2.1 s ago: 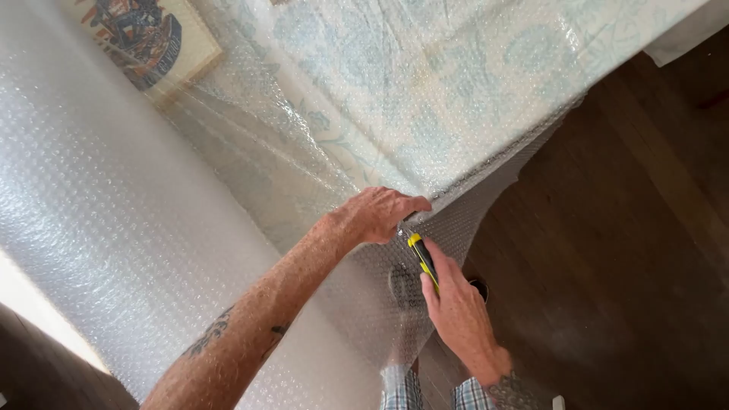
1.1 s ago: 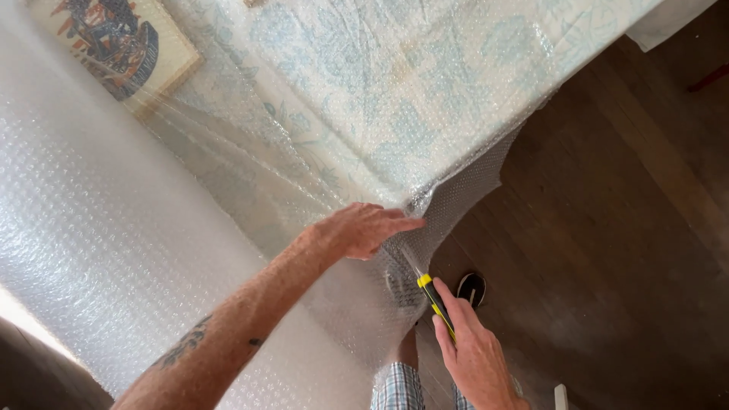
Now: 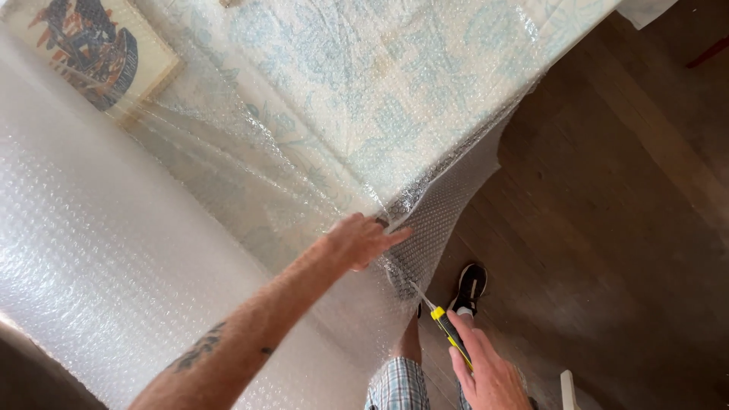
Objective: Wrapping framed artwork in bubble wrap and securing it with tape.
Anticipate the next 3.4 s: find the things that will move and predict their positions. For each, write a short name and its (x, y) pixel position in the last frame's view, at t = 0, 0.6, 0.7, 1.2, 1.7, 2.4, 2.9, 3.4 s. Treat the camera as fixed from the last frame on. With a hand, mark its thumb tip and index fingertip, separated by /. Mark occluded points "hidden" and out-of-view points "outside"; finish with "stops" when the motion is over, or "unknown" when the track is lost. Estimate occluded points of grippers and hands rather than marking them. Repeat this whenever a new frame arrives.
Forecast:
yellow and black utility knife: (447, 327) (451, 301) (447, 296) (423, 276) (430, 283) (468, 333) (457, 325) (437, 309)
sheet of bubble wrap: (399, 125) (391, 126) (388, 128) (392, 125) (394, 125) (389, 128) (390, 137) (393, 141)
left hand: (363, 251)/(411, 230) (386, 255)/(407, 235) (383, 253)/(409, 237) (381, 257)/(412, 242) (386, 247)/(423, 238) (393, 280)/(442, 259) (400, 291)/(431, 264) (403, 280)/(438, 263)
right hand: (451, 352)/(449, 313) (454, 323)/(450, 284) (451, 317)/(445, 278) (432, 298)/(422, 262) (438, 307)/(431, 268) (473, 355)/(468, 316) (458, 347)/(454, 310) (437, 330)/(436, 293)

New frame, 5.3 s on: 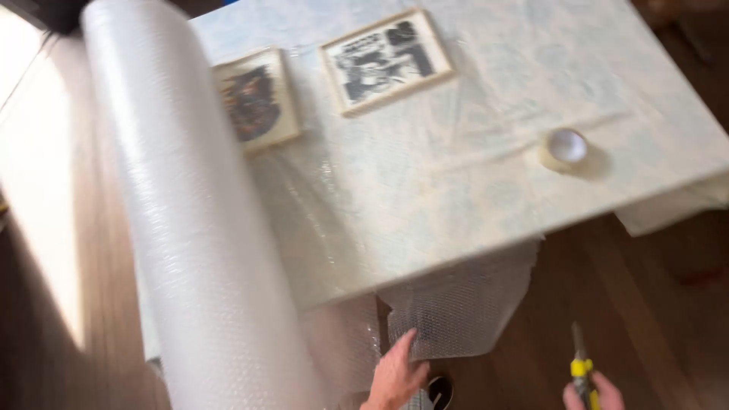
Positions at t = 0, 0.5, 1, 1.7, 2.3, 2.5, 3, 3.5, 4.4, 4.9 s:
yellow and black utility knife: (582, 374) (630, 151) (607, 110) (606, 103) stops
sheet of bubble wrap: (427, 216) (427, 216) (427, 216) (427, 216) (437, 199) (437, 196) (433, 189) (433, 185) (303, 148) (341, 159)
left hand: (422, 365)/(412, 330) (392, 243)/(364, 228) (377, 187)/(348, 185) (332, 100)/(309, 97) (319, 82)/(318, 87) (313, 78)/(313, 83) (317, 72)/(310, 76) (311, 66)/(309, 66) outside/(301, 2) (286, 75)/(291, 78)
right hand: (569, 373)/(589, 348) (611, 157)/(633, 142) (597, 119)/(613, 98) (464, 55)/(473, 52) (452, 32)/(450, 29) (447, 24)/(445, 22) (445, 22)/(443, 18) (442, 20)/(442, 14) (303, 10)/outside outside

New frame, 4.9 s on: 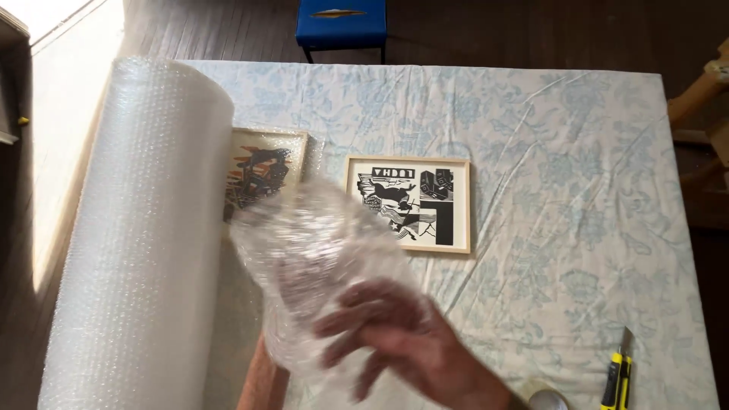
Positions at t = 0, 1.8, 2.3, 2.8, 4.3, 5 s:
sheet of bubble wrap: (325, 273) outside (583, 61) (546, 197) (435, 309) (424, 290)

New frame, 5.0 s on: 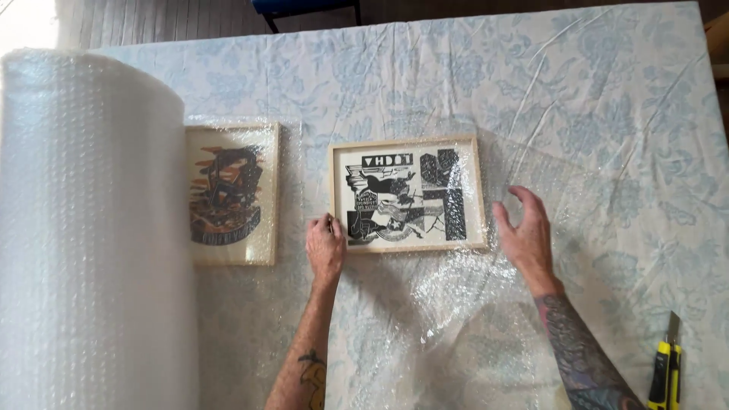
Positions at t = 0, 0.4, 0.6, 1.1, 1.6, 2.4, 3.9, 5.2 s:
sheet of bubble wrap: (439, 285) (439, 285) (439, 285) (431, 269) (436, 277) (424, 253) stops
framed black-and-white print: (407, 195) (410, 191) (407, 192) (224, 178) (271, 199) (432, 223) (428, 238) (421, 263)
left hand: (336, 219)/(335, 219) (343, 220)/(334, 215) (333, 203)/(335, 209) (144, 222)/(160, 234) (163, 262)/(188, 260) (347, 244)/(358, 249) (357, 252)/(346, 238) (356, 272)/(342, 260)
right hand: (493, 204)/(512, 188) (479, 193)/(490, 193) (483, 195)/(486, 190) (473, 204)/(492, 183) (505, 206)/(509, 200) (529, 197)/(517, 199) (498, 245)/(506, 222) (486, 268)/(498, 248)

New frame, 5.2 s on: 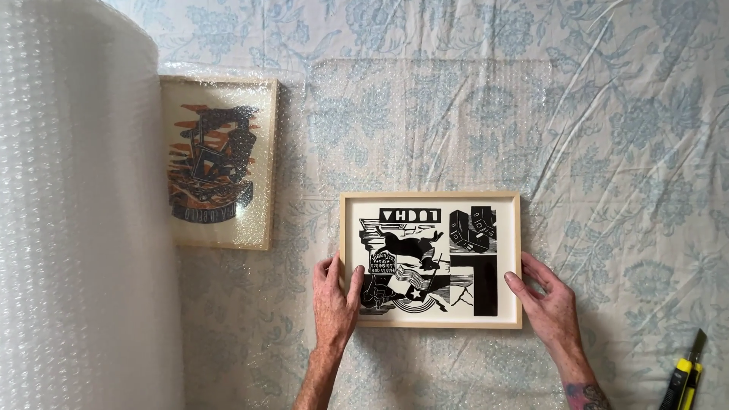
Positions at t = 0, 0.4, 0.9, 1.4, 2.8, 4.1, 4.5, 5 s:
sheet of bubble wrap: (433, 245) (433, 245) (437, 228) (443, 278) (439, 312) (435, 320) stops
left hand: (359, 270)/(342, 252) (350, 235)/(331, 216) (337, 103)/(349, 45) (312, 259)/(316, 248) (446, 344)/(433, 329) (337, 311)/(337, 319) (435, 348)/(428, 338) (413, 332)/(423, 320)
right hand: (508, 278)/(522, 253) (526, 242)/(536, 225) (529, 98)/(542, 82) (600, 255)/(593, 244) (476, 334)/(475, 325) (437, 345)/(436, 312) (475, 228)/(477, 223) (479, 200)/(479, 188)

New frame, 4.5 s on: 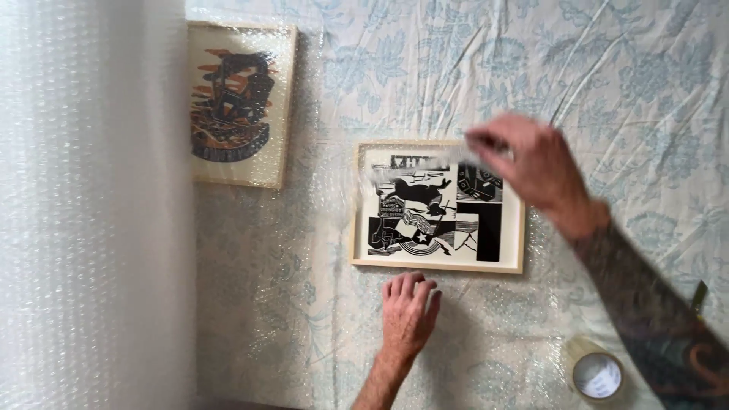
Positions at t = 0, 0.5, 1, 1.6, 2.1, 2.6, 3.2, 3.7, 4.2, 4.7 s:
sheet of bubble wrap: (433, 245) (430, 226) (430, 231) (434, 258) (430, 266) (433, 261) (439, 247) stops
left hand: (431, 281)/(425, 271) (411, 271)/(420, 258) (408, 280)/(420, 266) (344, 232)/(342, 240) (344, 260)/(331, 260) (341, 266)/(334, 263) (315, 218)/(299, 202) (226, 212)/(214, 203) (305, 211)/(285, 194) (251, 179)/(235, 182)
right hand: (471, 147)/(473, 142) (474, 101)/(475, 89) (474, 107)/(472, 95) (463, 275)/(459, 266) (528, 280)/(520, 276) (550, 198)/(554, 192) (411, 154)/(413, 146) (312, 126)/(317, 111) (277, 86)/(302, 49) (308, 65)/(325, 7)

